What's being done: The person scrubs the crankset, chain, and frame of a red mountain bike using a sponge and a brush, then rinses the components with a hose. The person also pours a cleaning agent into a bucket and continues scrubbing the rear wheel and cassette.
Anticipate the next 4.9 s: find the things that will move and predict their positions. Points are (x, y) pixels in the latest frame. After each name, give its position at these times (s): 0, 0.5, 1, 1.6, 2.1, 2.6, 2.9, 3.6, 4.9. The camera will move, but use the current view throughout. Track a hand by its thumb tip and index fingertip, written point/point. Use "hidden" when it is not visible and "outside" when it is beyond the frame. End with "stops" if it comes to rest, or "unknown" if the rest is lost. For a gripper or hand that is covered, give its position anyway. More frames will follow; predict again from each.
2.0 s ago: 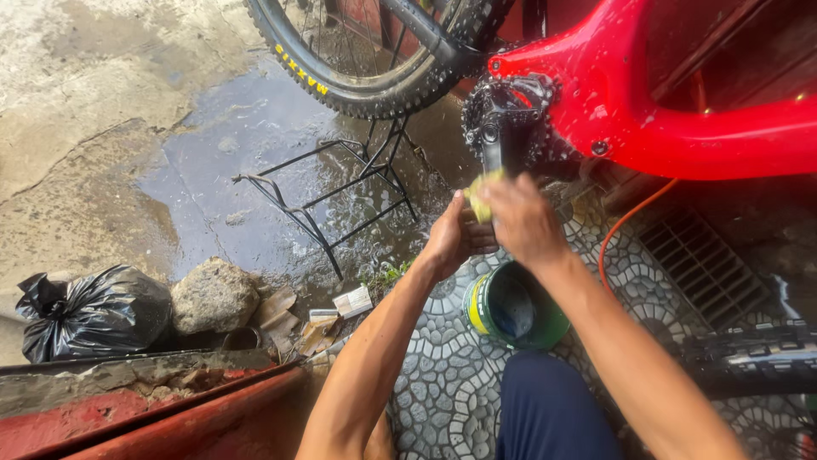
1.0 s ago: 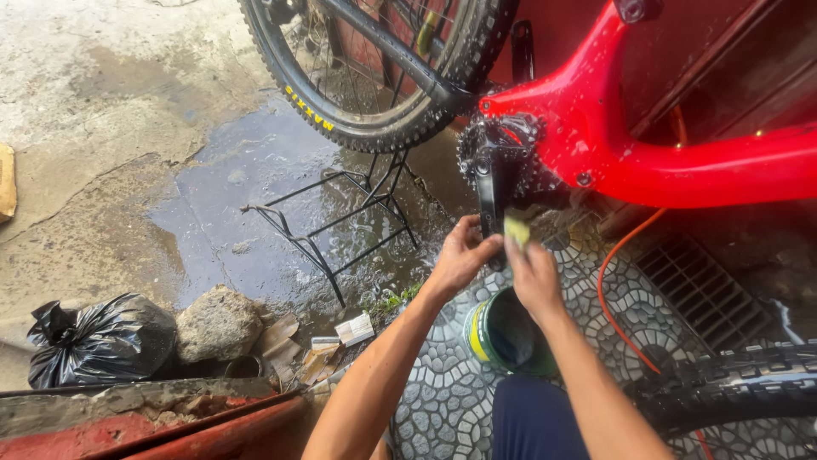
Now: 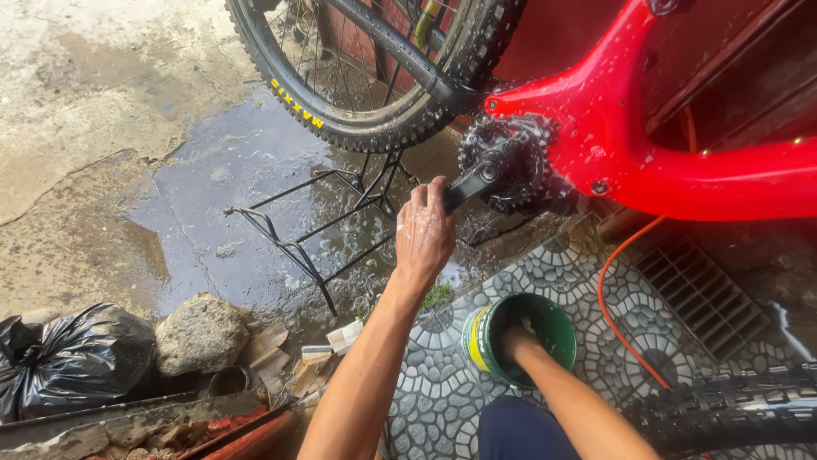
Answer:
blue scrub brush: hidden (538, 244) (551, 174) (526, 172) (534, 170) (538, 169) (515, 208) (536, 186) (542, 215)
left hand: (448, 216)/(440, 177) (441, 187)/(454, 155) (441, 200)/(448, 174) (460, 212)/(451, 183) (466, 209)/(453, 177) (495, 213)/(450, 180) (478, 208)/(450, 177) (505, 216)/(449, 186) (495, 207)/(464, 175)
right hand: (502, 347)/(503, 343) (537, 249)/(561, 244) (529, 188)/(547, 184) (507, 181)/(525, 176) (516, 182)/(533, 182) (527, 174)/(545, 168) (501, 213)/(518, 207) (521, 193)/(540, 185) (529, 222)/(552, 204)

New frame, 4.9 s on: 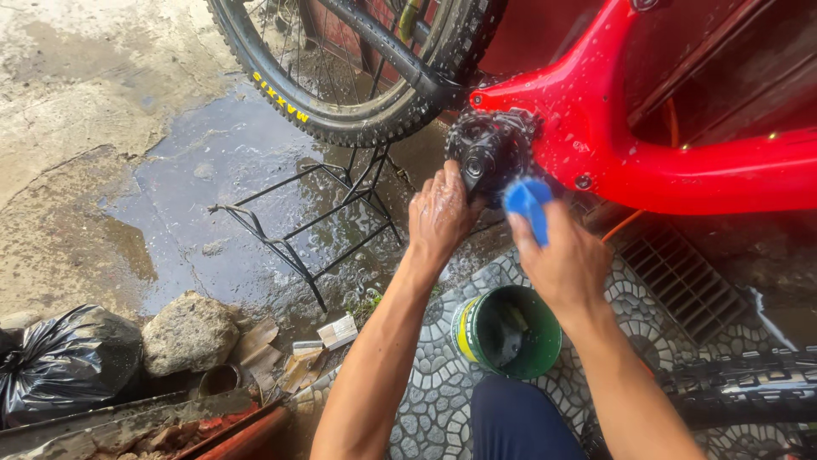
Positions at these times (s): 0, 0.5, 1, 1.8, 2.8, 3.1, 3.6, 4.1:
blue scrub brush: (529, 207) (521, 158) (515, 165) (516, 209) (516, 199) (519, 194) (522, 332) (517, 337)
black bicycle crank arm: (466, 184) (464, 185) (464, 186) (433, 165) (425, 154) (425, 155) (426, 149) (425, 162)
left hand: (483, 199)/(450, 167) (476, 196)/(451, 172) (469, 191)/(448, 166) (445, 161)/(448, 139) (442, 158)/(452, 126) (443, 157)/(451, 124) (461, 191)/(449, 133) (485, 189)/(466, 140)
right hand: (515, 215)/(538, 196) (505, 169)/(526, 157) (503, 171)/(518, 157) (500, 211)/(521, 189) (501, 201)/(520, 181) (505, 196)/(522, 182) (503, 326)/(516, 315) (493, 325)/(503, 318)

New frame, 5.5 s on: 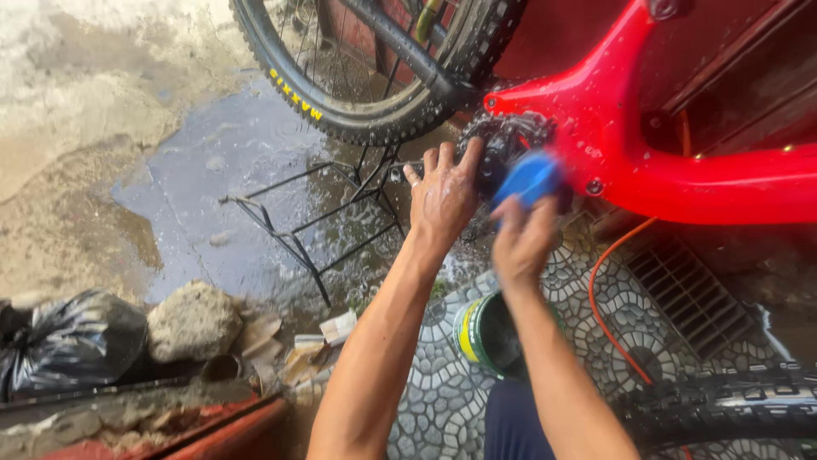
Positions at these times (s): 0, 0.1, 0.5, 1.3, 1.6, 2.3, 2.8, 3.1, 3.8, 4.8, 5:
blue scrub brush: (529, 185) (514, 193) (494, 218) (514, 283) (521, 251) (544, 140) (541, 201) (522, 216) (519, 314) hidden hidden
black bicycle crank arm: (439, 171) (442, 173) (445, 175) (445, 174) (443, 143) (443, 158) (478, 184) (475, 190) (477, 196) (486, 200) (484, 199)
left hand: (472, 185)/(475, 141) (469, 179)/(477, 140) (473, 184)/(480, 148) (472, 172)/(478, 137) (461, 168)/(486, 130) (473, 170)/(467, 139) (474, 185)/(465, 162) (481, 210)/(461, 179) (477, 225)/(460, 200) (494, 230)/(467, 204) (492, 227)/(469, 208)
right hand: (513, 196)/(520, 193) (500, 210)/(503, 205) (490, 224)/(501, 213) (512, 295)/(520, 298) (500, 338)/(512, 345) (533, 162)/(543, 166) (528, 209)/(536, 208) (519, 236)/(527, 241) (519, 326)/(522, 326) (518, 311)/(520, 307) (517, 308)/(521, 303)

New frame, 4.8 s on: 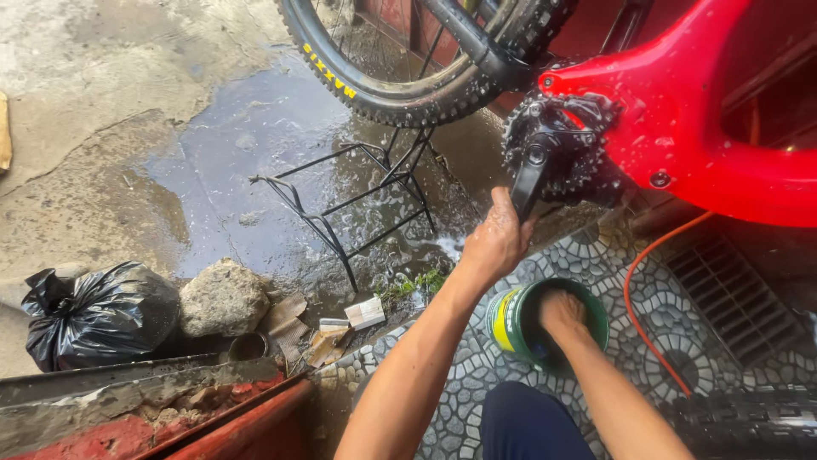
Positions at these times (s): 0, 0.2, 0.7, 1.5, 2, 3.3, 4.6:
yellow-green sponge: hidden hidden hidden (607, 257) (496, 128) outside outside
black bicycle crank arm: (525, 189) (524, 188) (522, 189) (519, 188) (515, 185) (517, 206) (511, 191)
left hand: (532, 221)/(503, 193) (530, 218)/(506, 197) (529, 219)/(504, 195) (524, 220)/(499, 199) (519, 219)/(498, 197) (506, 224)/(495, 204) (499, 224)/(486, 194)
right hand: (544, 306)/(546, 301) (544, 302)/(547, 297) (535, 334)/(531, 325) (625, 278)/(615, 251) (509, 130)/(512, 124) outside outside

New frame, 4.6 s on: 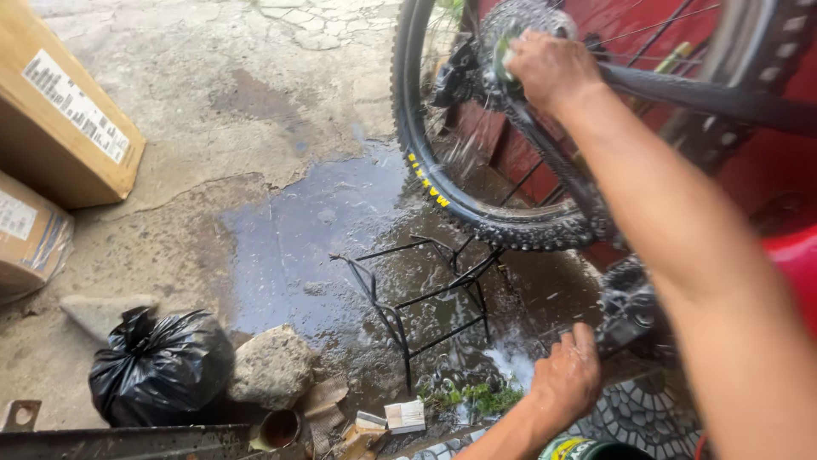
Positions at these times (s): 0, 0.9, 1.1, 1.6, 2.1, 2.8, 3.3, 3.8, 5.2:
yellow-green sponge: (509, 57) (770, 110) outside (712, 399) outside hidden hidden hidden hidden
green bucket with yellow label: (592, 451) (592, 451) (592, 451) (592, 451) outside outside outside outside outside
black bicycle crank arm: (614, 339) (614, 324) (605, 327) (610, 344) (634, 372) stops
orange hose: (716, 452) (716, 452) (716, 452) (716, 452) (716, 452) (716, 452) (716, 452) (770, 404) outside
left hand: (588, 364)/(576, 328) (596, 354)/(576, 326) (591, 352)/(570, 324) (611, 374)/(578, 342) outside/(552, 413) outside outside outside outside
right hand: (530, 67)/(518, 73) (752, 127)/(764, 137) outside (689, 406)/(708, 393) outside outside outside (816, 335)/outside outside

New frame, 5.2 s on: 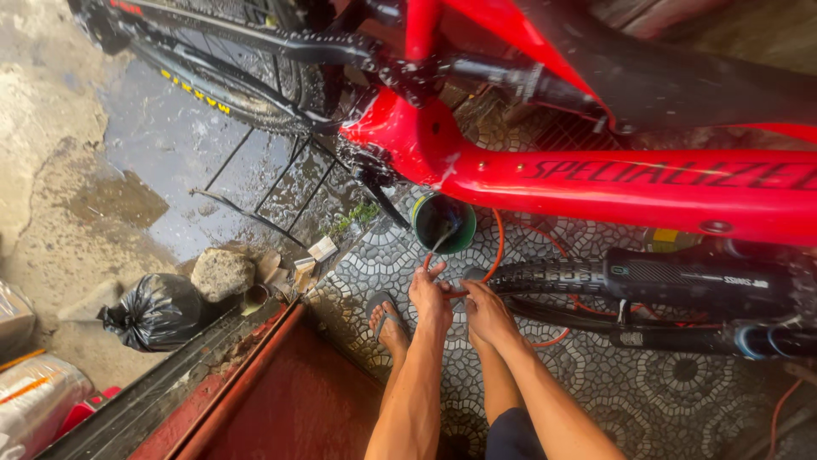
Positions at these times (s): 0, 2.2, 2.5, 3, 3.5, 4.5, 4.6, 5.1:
orange hose: (492, 271) (540, 291) (492, 299) (473, 271) (473, 279) (468, 282) (467, 283) (501, 237)
green detergent pouch: hidden hidden (521, 250) (470, 231) (471, 241) (457, 243) (456, 244) (464, 246)
left hand: (420, 268)/(426, 259) (488, 289)/(490, 281) (470, 286)/(476, 274) (447, 256)/(452, 256) (459, 256)/(466, 258) (450, 252)/(454, 259) (452, 253)/(454, 257) (456, 254)/(458, 252)

